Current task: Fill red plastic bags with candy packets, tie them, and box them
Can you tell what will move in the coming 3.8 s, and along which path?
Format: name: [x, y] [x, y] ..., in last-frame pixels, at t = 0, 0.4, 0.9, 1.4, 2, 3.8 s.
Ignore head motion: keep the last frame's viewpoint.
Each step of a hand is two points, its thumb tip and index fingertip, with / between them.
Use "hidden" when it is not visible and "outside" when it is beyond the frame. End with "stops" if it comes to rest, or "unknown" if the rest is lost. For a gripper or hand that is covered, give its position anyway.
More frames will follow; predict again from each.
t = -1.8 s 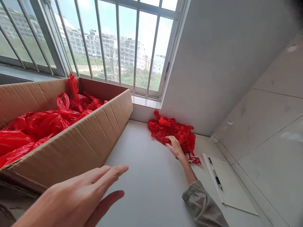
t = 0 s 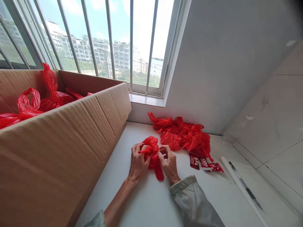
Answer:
red plastic bag of candy: [151, 152] [150, 154] [155, 155] [153, 156] [154, 154] [160, 168]
left hand: [146, 153]/[151, 148] [142, 154]/[152, 151] [154, 156]/[156, 155] [141, 156]/[139, 147] [132, 146]/[134, 147] [153, 172]/[158, 177]
right hand: [159, 152]/[157, 151] [160, 157]/[154, 146] [163, 152]/[162, 152] [178, 147]/[171, 150] [184, 144]/[178, 147] [172, 172]/[166, 174]

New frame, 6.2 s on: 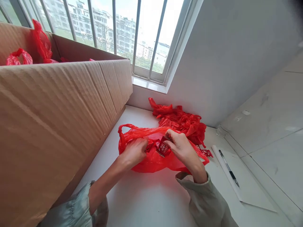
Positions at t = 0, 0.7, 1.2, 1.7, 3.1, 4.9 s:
red plastic bag of candy: [156, 151] [146, 147] [156, 148] [154, 151] [149, 147] [160, 153]
dark red candy packet: [163, 148] [157, 148] [154, 149] [151, 150] [149, 147] hidden
left hand: [140, 154]/[144, 151] [141, 146]/[140, 145] unknown
right hand: [165, 142]/[165, 143] [163, 142]/[158, 143] [170, 151]/[166, 148] [162, 149]/[161, 147] [166, 141]/[158, 142] unknown

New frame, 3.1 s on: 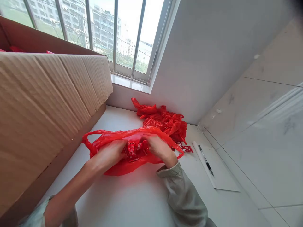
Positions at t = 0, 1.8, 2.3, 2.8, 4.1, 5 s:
red plastic bag of candy: [132, 151] [144, 156] [143, 154] [139, 155] [154, 139] [159, 158]
left hand: [124, 154]/[123, 154] [125, 179]/[140, 172] [125, 167]/[137, 166] [105, 147]/[113, 131] [124, 118]/[123, 109] [139, 175]/[143, 133]

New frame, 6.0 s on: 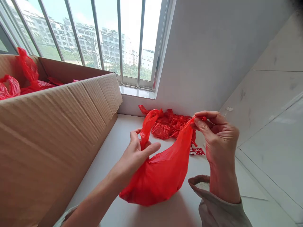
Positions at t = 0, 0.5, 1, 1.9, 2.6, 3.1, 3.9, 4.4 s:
red plastic bag of candy: [156, 175] [141, 182] [138, 179] [147, 169] [147, 174] [143, 166] [151, 156] [149, 158]
right hand: [194, 120]/[196, 117] [156, 155]/[145, 140] [162, 176]/[159, 188] [154, 146]/[148, 151] [152, 156]/[153, 158] [152, 136]/[157, 135] [174, 141]/[170, 140] [160, 150]/[156, 151]

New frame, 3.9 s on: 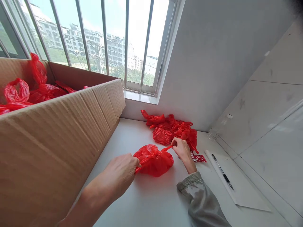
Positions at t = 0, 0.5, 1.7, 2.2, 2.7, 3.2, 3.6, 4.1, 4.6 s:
red plastic bag of candy: [154, 161] [153, 163] [139, 144] [124, 140] [125, 138] [136, 135] [135, 121] [133, 123] [133, 123]
red plastic bag of candy: [162, 136] [162, 136] [162, 136] [162, 136] [162, 136] [162, 136] [162, 136] [149, 135] [148, 151]
left hand: [122, 177]/[130, 172] [123, 176]/[131, 179] [139, 186]/[149, 176] [139, 194]/[143, 190] unknown
right hand: [177, 147]/[172, 146] [163, 156]/[159, 157] [143, 133]/[141, 133] [129, 145]/[127, 134] [137, 138]/[133, 136] [145, 131]/[140, 128] [142, 116]/[139, 112] [151, 132]/[150, 125] [155, 164]/[155, 158]

